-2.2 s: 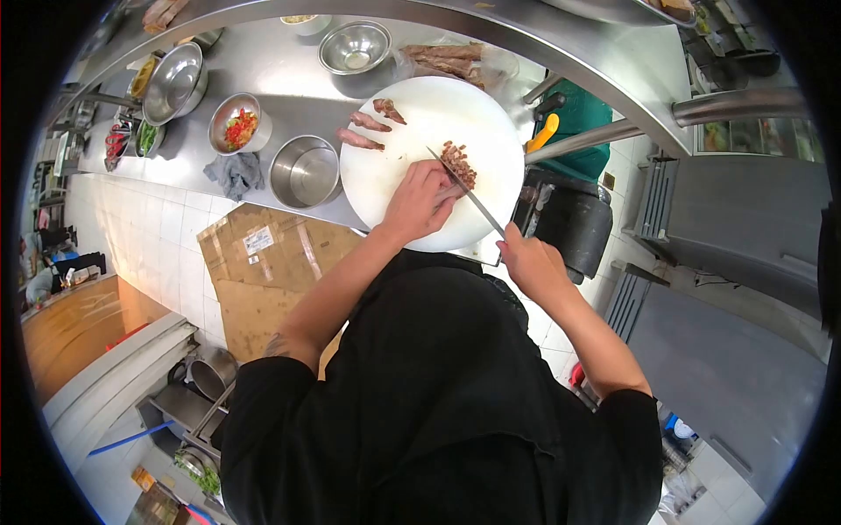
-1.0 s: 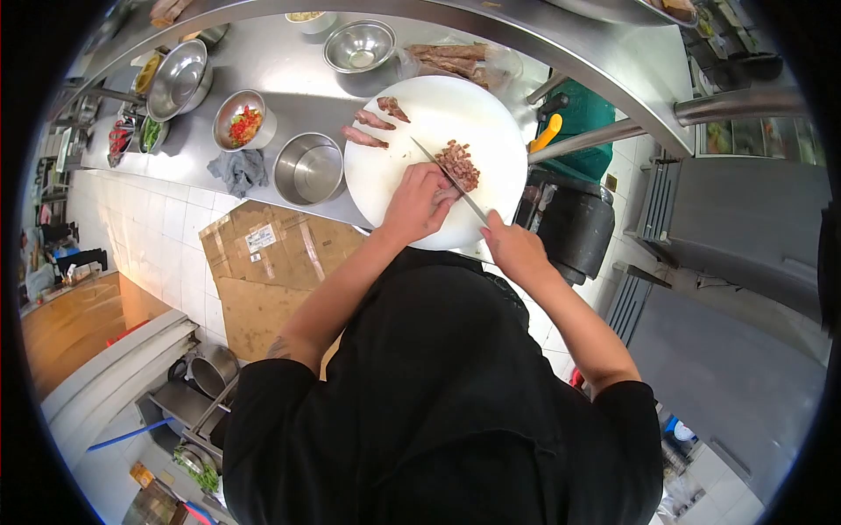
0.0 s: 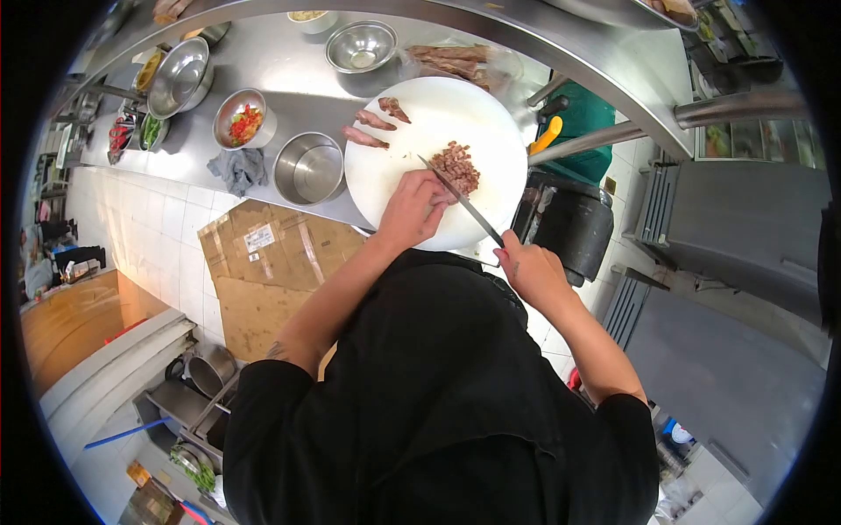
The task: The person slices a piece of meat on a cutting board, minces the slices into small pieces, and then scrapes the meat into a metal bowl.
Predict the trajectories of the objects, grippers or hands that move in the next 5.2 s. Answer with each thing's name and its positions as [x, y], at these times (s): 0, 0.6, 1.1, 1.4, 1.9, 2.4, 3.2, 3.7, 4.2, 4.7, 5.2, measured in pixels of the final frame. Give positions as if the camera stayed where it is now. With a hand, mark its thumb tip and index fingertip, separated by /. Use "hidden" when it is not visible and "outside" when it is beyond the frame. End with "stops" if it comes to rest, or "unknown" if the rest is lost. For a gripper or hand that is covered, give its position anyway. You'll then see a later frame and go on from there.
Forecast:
chef's knife with red handle: [477, 215] [472, 217] [466, 216] [454, 208] [478, 212] [462, 220] [461, 224] [457, 223] [458, 225] [464, 226] [468, 217]
left hand: [442, 205]/[438, 191] [438, 207]/[436, 196] [435, 207]/[433, 198] [433, 207]/[430, 200] [408, 170]/[412, 163] [426, 203]/[425, 198] [430, 211]/[429, 205] [425, 208]/[426, 203] [421, 210]/[423, 206] [396, 174]/[386, 159] [405, 194]/[415, 185]
right hand: [498, 252]/[510, 248] [493, 253]/[505, 248] [487, 249]/[498, 244] [469, 236]/[478, 230] [492, 251]/[504, 244] [485, 257]/[495, 252] [482, 259]/[492, 254] [477, 257]/[488, 253] [480, 259]/[490, 252] [481, 258]/[491, 254] [481, 251]/[492, 244]

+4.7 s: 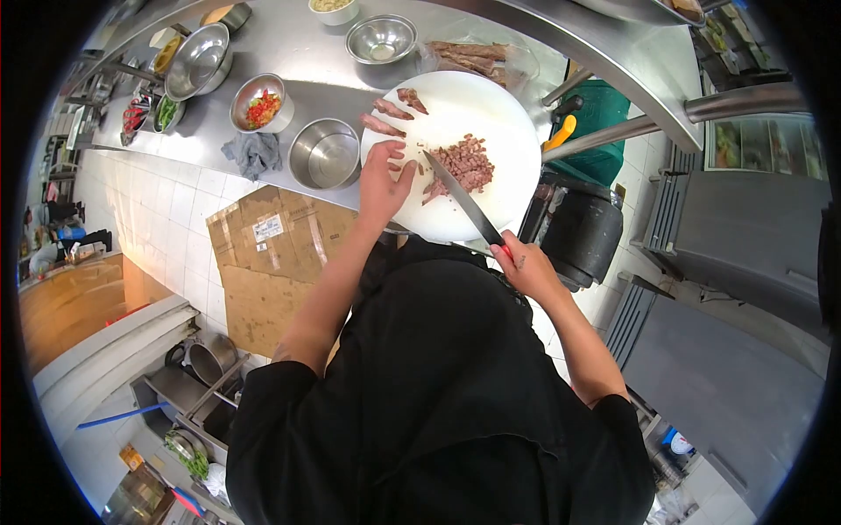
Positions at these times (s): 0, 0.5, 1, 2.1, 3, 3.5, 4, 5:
chef's knife with red handle: [477, 217] [482, 208] [463, 213] [453, 212] [449, 218] [486, 202] [490, 194] [457, 225]
left hand: [412, 162]/[403, 147] [420, 183]/[430, 173] [429, 199]/[431, 193] [422, 208]/[423, 204] [417, 214]/[420, 210] [455, 219]/[464, 191] [469, 181]/[437, 136] [491, 188]/[488, 179]
right hand: [493, 250]/[502, 246] [494, 242]/[504, 236] [483, 249]/[494, 244] [476, 244]/[486, 239] [468, 247]/[477, 237] [512, 249]/[508, 220] [507, 242]/[506, 215] [432, 251]/[439, 246]

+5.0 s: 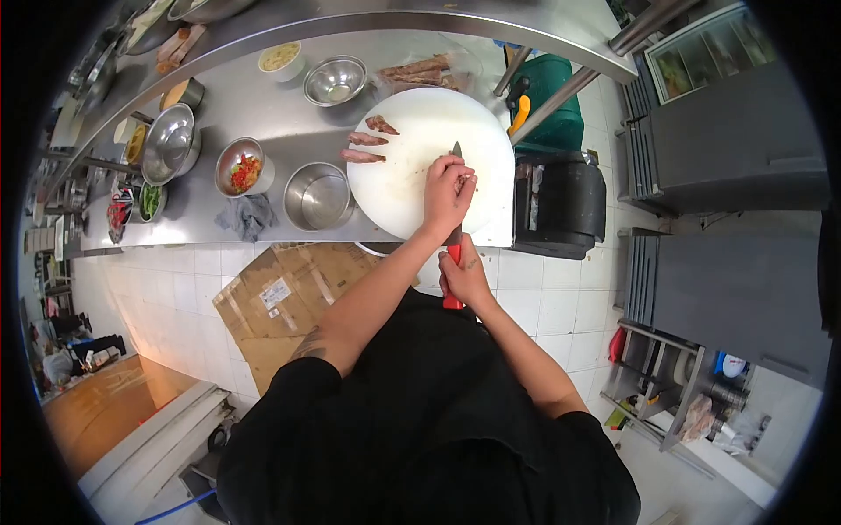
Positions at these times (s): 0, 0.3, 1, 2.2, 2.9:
chef's knife with red handle: [456, 223] [454, 224] [486, 204] [466, 230] [406, 223]
pinkish-brown chopped meat: [455, 181] [449, 173] [324, 201] stops
left hand: [475, 180]/[470, 173] [466, 169]/[462, 163] [321, 185]/[320, 183] [430, 199]/[433, 167] [384, 197]/[379, 158]
right hand: [441, 253]/[446, 247] [442, 256]/[444, 245] [498, 252]/[501, 227] [467, 254]/[467, 259] [410, 246]/[416, 252]

